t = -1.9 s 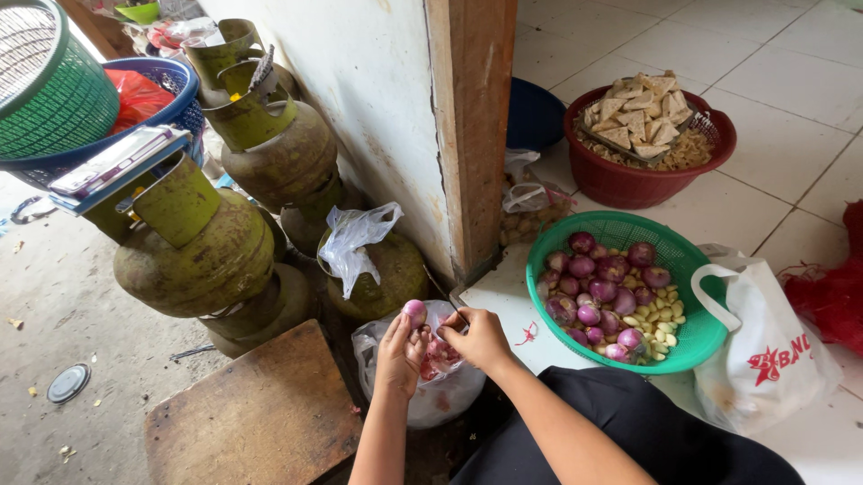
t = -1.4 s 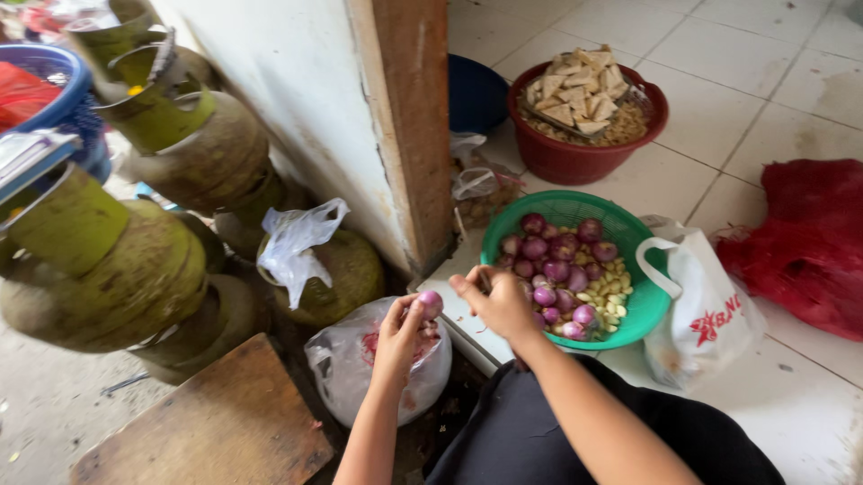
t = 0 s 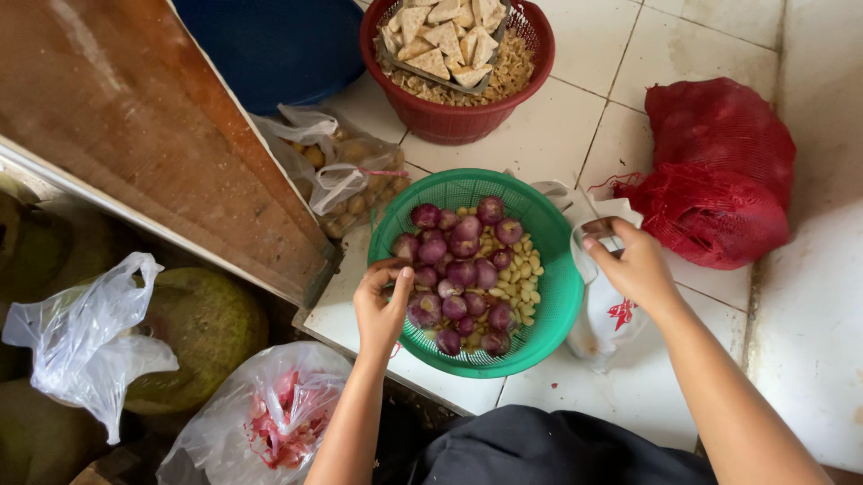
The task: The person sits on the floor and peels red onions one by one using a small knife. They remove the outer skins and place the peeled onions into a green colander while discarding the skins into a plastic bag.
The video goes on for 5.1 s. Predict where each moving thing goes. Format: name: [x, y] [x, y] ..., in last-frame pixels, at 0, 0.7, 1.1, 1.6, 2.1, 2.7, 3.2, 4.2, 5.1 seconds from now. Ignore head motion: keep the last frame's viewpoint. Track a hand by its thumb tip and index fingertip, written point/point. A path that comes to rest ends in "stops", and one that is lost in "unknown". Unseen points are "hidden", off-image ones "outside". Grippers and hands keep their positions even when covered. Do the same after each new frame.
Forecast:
small knife: [597, 230] [581, 221] [594, 235] [714, 272] [728, 177] [709, 189] [745, 230] [511, 330] [395, 450]
large red onion: hidden hidden hidden hidden hidden hidden [716, 245] [394, 378] [364, 357]
white plastic bag with red logo: [610, 294] [615, 284] [603, 287] [633, 285] stops
left hand: [409, 270]/[409, 277] [421, 199]/[417, 192] [479, 229]/[477, 221] [478, 229]/[474, 221] [479, 235]/[476, 227] [479, 240]/[474, 232] [477, 229]/[472, 224] [362, 400]/[350, 329] [332, 362]/[344, 333]
right hand: [588, 242]/[589, 229] [579, 240]/[583, 225] [598, 255]/[610, 225] [727, 215]/[714, 206] [721, 204]/[730, 195] [694, 212]/[713, 208] [690, 250]/[746, 231] [505, 377]/[472, 331] [419, 479]/[415, 412]

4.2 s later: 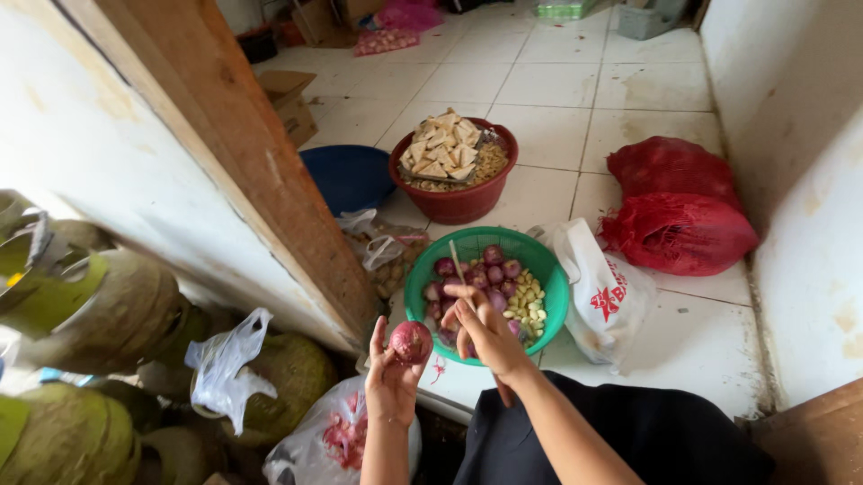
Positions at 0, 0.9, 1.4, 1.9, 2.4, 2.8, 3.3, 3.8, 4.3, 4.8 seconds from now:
small knife: [462, 280] [402, 345] [408, 337] [404, 335] [400, 355] [399, 348] [397, 349] [365, 360] [348, 402] [361, 388]
large red onion: [410, 342] [389, 326] [400, 326] [392, 340] [391, 346] [398, 348] [395, 363] [326, 425] [321, 436] [329, 430]
left hand: [389, 349]/[381, 318] [369, 325]/[376, 313] [382, 328]/[387, 320] [388, 338]/[386, 330] [375, 337]/[390, 331] [377, 339]/[387, 335] [380, 351]/[386, 346] [306, 426]/[303, 408] [299, 428]/[307, 418] [304, 423]/[321, 417]
right hand: [460, 302]/[445, 291] [419, 364]/[410, 323] [425, 356]/[416, 329] [419, 354]/[416, 340] [418, 375]/[404, 338] [415, 368]/[405, 341] [414, 365]/[407, 358] [392, 372]/[380, 367] [361, 410]/[352, 399] [368, 405]/[365, 402]

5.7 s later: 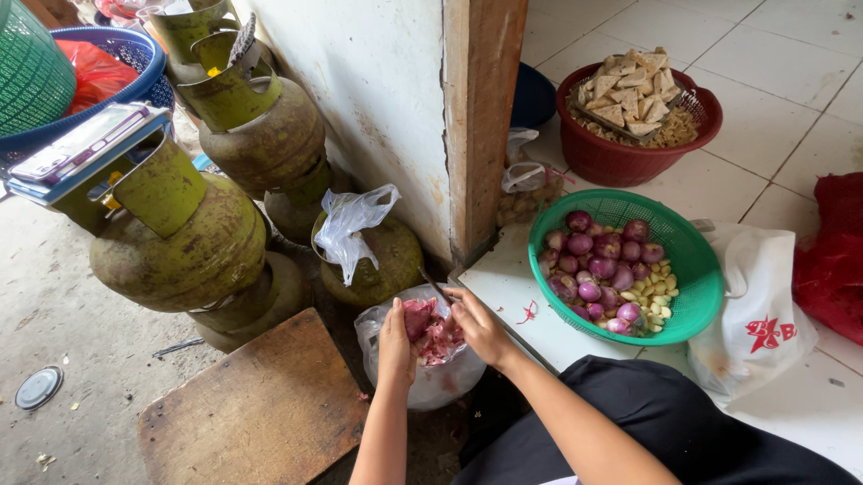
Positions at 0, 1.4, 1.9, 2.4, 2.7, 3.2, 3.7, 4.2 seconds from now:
small knife: [441, 292] [444, 295] [495, 343] [454, 303] [490, 270] [561, 205] outside hidden
large red onion: [414, 319] [442, 311] [453, 311] [447, 315] [472, 296] [549, 229] [671, 80] hidden
left hand: [395, 301]/[412, 303] [425, 294]/[441, 299] [454, 301]/[452, 298] [430, 297]/[451, 298] [456, 281]/[467, 281] [537, 212]/[550, 207] [649, 44]/[671, 62] unknown
right hand: [454, 309]/[442, 296] [457, 316]/[456, 301] [475, 303]/[477, 309] [466, 322]/[464, 304] [485, 298]/[483, 291] [577, 223]/[578, 212] outside unknown

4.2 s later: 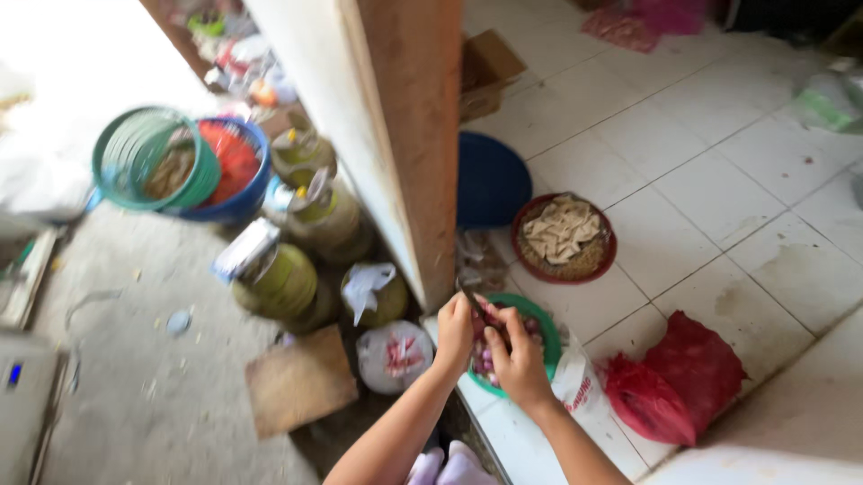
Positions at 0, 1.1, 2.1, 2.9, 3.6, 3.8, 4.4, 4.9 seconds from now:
small knife: [481, 311] [353, 271] outside [108, 218] [216, 176] [184, 179] [60, 229] [70, 219]
large red onion: [477, 317] [347, 281] [22, 307] [206, 155] [181, 164] [136, 170] [60, 197] [91, 204]
left hand: [467, 298]/[481, 306] [333, 258]/[347, 265] outside/[39, 292] [205, 142]/[221, 147] [185, 150]/[204, 161] [143, 148]/[166, 167] [75, 176]/[75, 191] [105, 185]/[103, 205]
right hand: [489, 331]/[491, 317] [359, 287]/[360, 286] outside [205, 159]/[212, 151] [210, 174]/[210, 176] [166, 193]/[166, 195] [58, 227]/[67, 228] [55, 222]/[80, 223]

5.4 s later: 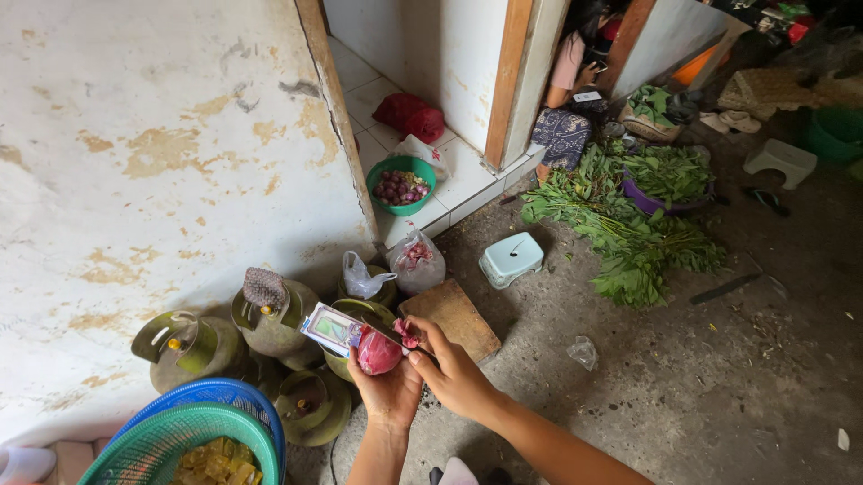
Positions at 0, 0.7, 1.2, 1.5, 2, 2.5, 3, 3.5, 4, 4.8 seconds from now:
small knife: [395, 338] [400, 344] [391, 339] [386, 346] [391, 344] [398, 339] [399, 338] [404, 330] [405, 330] [416, 315]
large red onion: [378, 350] [375, 353] [373, 355] [372, 353] [385, 344] [389, 337] [389, 334] [386, 337] [385, 335] [396, 331]
left hand: [351, 348]/[383, 322] [345, 351]/[382, 324] [344, 353]/[383, 325] [339, 350]/[373, 325] [349, 347]/[372, 318] [370, 337]/[375, 313] [372, 334]/[374, 314] [377, 332]/[381, 322] [393, 333]/[377, 319] [391, 333]/[385, 313]
right hand: [414, 354]/[408, 317] [412, 355]/[408, 324] [408, 357]/[399, 330] [400, 365]/[394, 334] [407, 363]/[402, 329] [414, 361]/[407, 322] [414, 358]/[401, 331] [421, 355]/[408, 326] [420, 354]/[409, 325] [433, 339]/[419, 312]

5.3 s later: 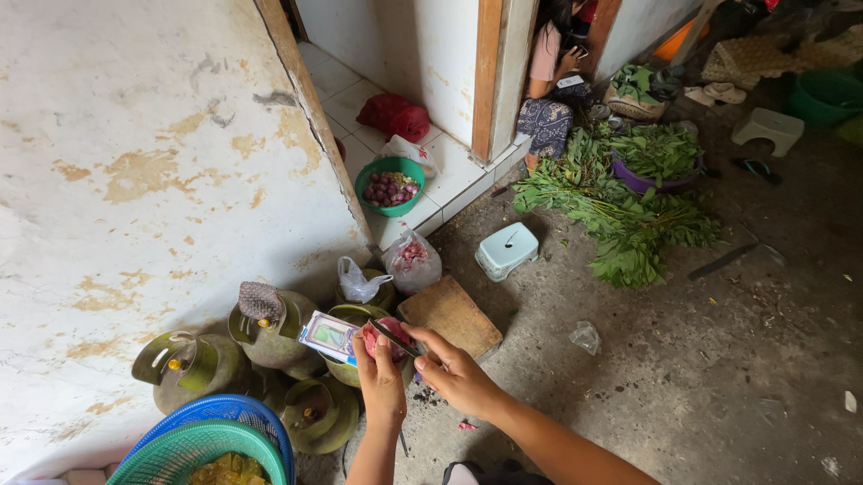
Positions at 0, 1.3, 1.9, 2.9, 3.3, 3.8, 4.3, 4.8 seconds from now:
small knife: [396, 339] [403, 334] [412, 328] [448, 319] [468, 307] [451, 310] [462, 296] [471, 305]
large red onion: [386, 338] [386, 341] [381, 339] [431, 352] [452, 335] [432, 333] [434, 325] [447, 323]
left hand: [380, 339]/[379, 327] [378, 339]/[373, 325] [352, 336]/[377, 320] [406, 341]/[421, 329] [423, 327]/[444, 316] [434, 332]/[428, 317] [426, 320]/[427, 305] [426, 307]/[436, 293]
right hand: [418, 363]/[404, 329] [423, 355]/[408, 331] [431, 347]/[416, 321] [458, 336]/[457, 332] [457, 339]/[465, 319] [454, 333]/[458, 328] [476, 313]/[462, 305] [490, 327]/[474, 303]

